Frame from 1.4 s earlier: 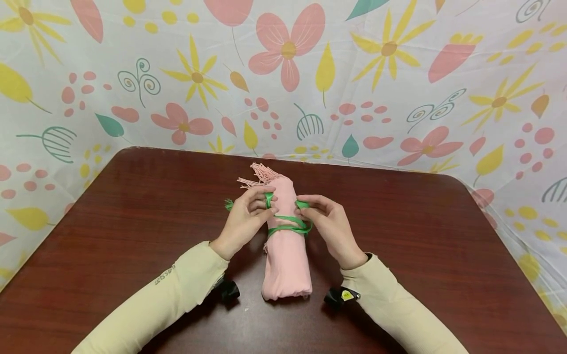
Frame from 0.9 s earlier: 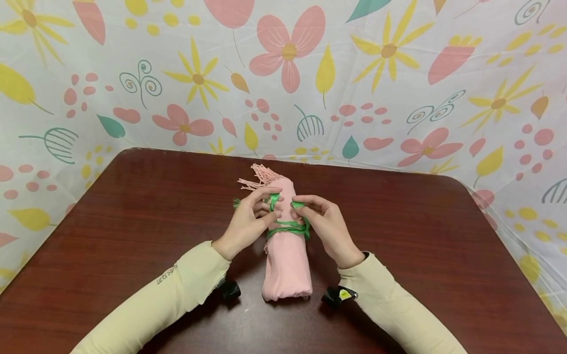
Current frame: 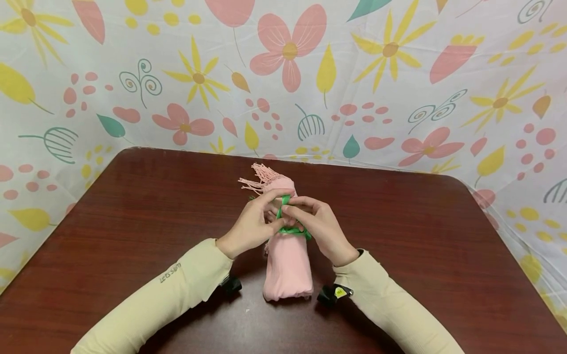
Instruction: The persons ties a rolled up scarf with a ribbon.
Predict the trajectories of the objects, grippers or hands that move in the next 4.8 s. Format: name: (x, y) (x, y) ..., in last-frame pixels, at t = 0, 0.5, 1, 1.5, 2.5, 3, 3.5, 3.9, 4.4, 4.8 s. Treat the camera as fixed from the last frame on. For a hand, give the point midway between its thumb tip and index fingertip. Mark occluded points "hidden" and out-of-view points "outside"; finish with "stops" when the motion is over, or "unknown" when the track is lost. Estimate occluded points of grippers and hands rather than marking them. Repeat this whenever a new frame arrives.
left hand: (300, 206) (301, 205) (297, 202) (291, 204) (276, 212) (289, 215) (297, 217) stops

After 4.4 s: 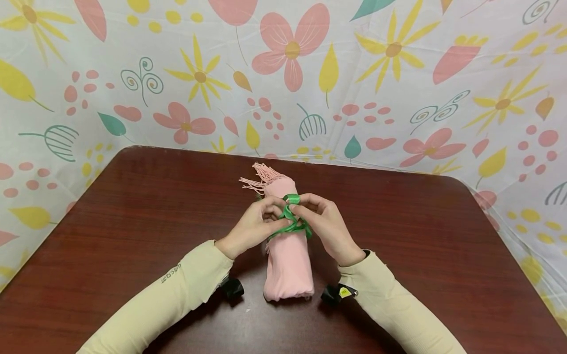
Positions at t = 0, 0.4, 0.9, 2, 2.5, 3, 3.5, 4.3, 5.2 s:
left hand: (300, 215) (296, 216) (294, 216) (288, 208) (283, 209) (275, 210) (273, 208) (268, 211) (257, 211)
right hand: (299, 205) (298, 208) (299, 210) (305, 207) (310, 211) (316, 212) (317, 210) (322, 210) (329, 212)

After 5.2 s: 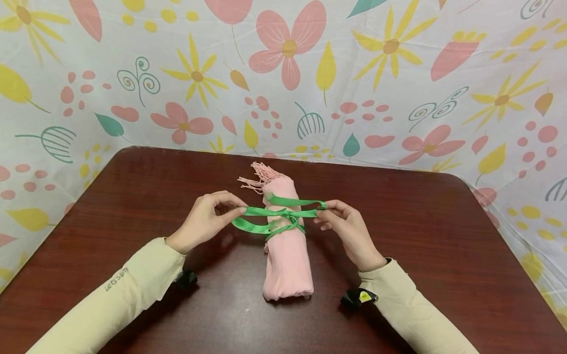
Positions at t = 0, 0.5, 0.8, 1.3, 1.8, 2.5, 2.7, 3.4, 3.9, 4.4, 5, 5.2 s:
green satin ribbon: (287, 215) (288, 216) (289, 217) (289, 219) (289, 220) (290, 222) (289, 222) (288, 224) stops
left hand: (255, 210) (250, 212) (248, 213) (247, 216) (243, 219) (238, 223) (237, 224) (231, 226) (228, 226) (224, 226) (216, 227) (215, 227)
right hand: (328, 211) (332, 212) (335, 213) (339, 214) (343, 216) (349, 221) (350, 222) (356, 224) (356, 226) (360, 225) stops

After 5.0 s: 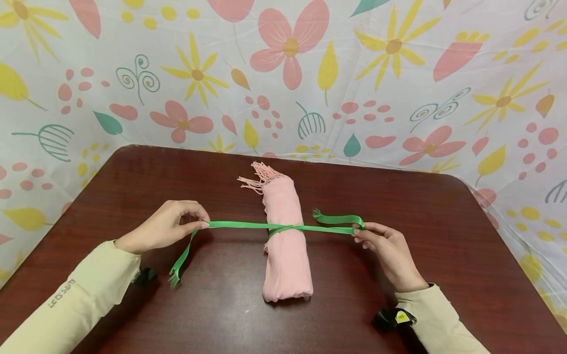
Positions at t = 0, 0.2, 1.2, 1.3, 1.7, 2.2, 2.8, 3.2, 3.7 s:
right hand: (363, 228) (363, 228) (363, 231) (362, 231) (367, 230) (377, 228) (380, 232) (382, 230) (383, 236)

